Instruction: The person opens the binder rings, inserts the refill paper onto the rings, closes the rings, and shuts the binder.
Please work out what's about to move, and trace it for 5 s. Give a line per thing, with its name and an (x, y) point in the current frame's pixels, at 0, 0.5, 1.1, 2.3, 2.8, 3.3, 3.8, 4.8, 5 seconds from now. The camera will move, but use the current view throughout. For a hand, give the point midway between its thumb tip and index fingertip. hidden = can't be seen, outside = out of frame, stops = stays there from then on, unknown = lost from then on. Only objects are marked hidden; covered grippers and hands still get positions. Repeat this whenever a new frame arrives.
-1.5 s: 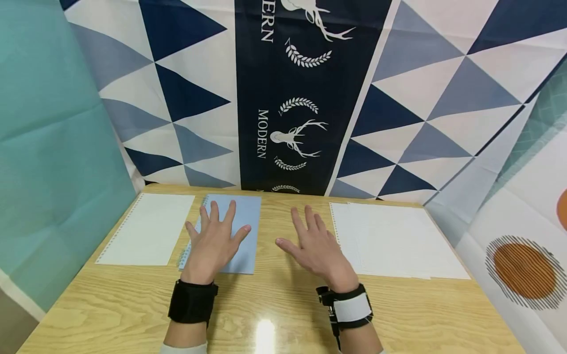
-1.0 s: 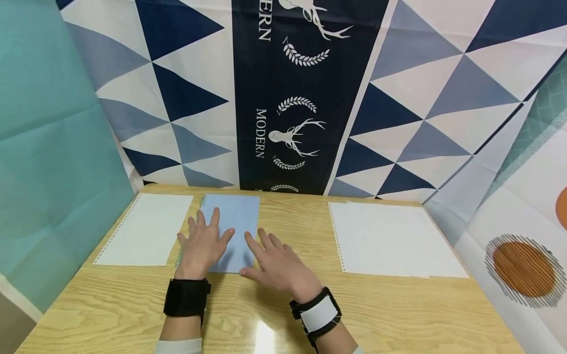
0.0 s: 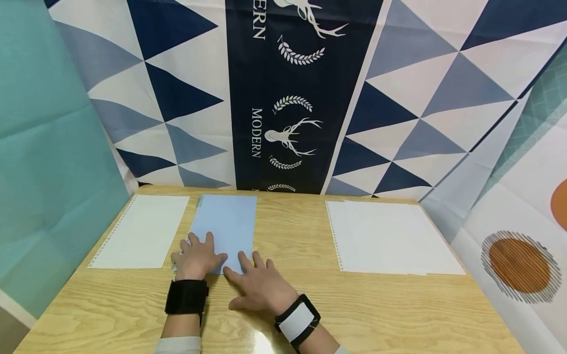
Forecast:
light blue ring binder notebook: (219, 233) (219, 233) (224, 234) (252, 235) (273, 236) (291, 238) (296, 241) stops
right hand: (234, 289) (233, 289) (239, 286) (279, 267) (300, 265) (320, 262) (327, 261) (328, 257) (327, 256)

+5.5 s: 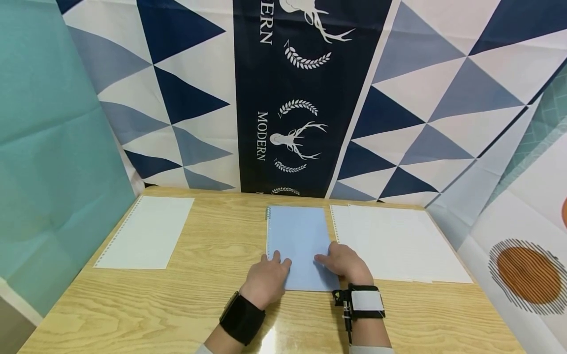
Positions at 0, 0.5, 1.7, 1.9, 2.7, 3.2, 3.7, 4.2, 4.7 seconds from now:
light blue ring binder notebook: (299, 246) (299, 245) (286, 243) (282, 243) (272, 243) (267, 243) stops
left hand: (291, 276) (292, 276) (305, 227) (291, 221) (226, 226) (216, 249) (220, 256) (263, 256) (274, 265)
right hand: (332, 261) (335, 249) (298, 224) (300, 240) (309, 264) (309, 264) (301, 263) (283, 264) (275, 265)

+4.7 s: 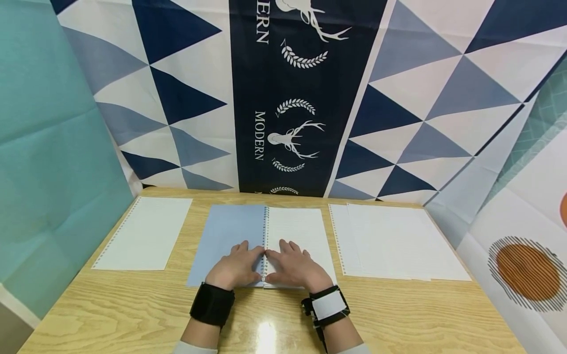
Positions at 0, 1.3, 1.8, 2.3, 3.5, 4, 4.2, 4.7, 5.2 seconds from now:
left hand: (272, 265) (270, 276) (270, 273) (271, 273) (269, 284) (271, 284) stops
right hand: (274, 265) (275, 268) (273, 269) (273, 269) (276, 284) stops

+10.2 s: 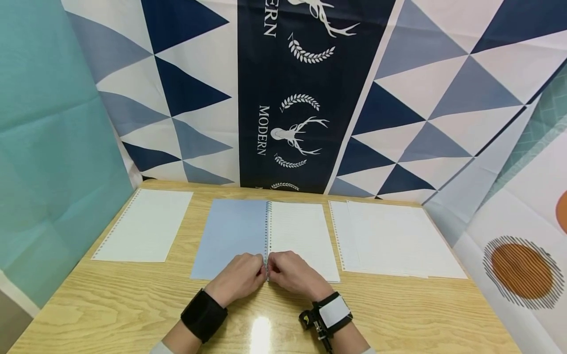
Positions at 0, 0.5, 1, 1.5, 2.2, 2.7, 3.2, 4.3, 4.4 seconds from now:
left hand: (269, 273) (270, 276) (269, 274) (270, 274) (275, 261) stops
right hand: (279, 273) (279, 273) (279, 273) (280, 272) (279, 258) stops

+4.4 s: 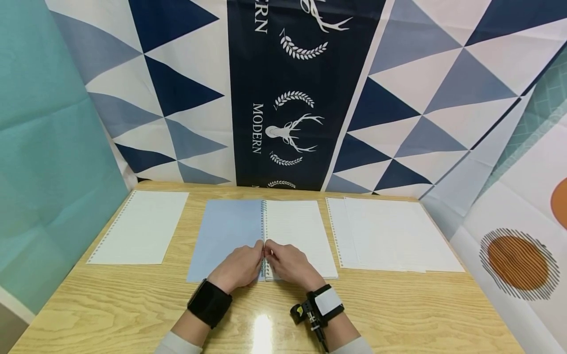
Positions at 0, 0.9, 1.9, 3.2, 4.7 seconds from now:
left hand: (272, 258) (269, 259) (268, 247) (271, 213) (270, 211)
right hand: (275, 257) (275, 259) (275, 253) (275, 214) (274, 218)

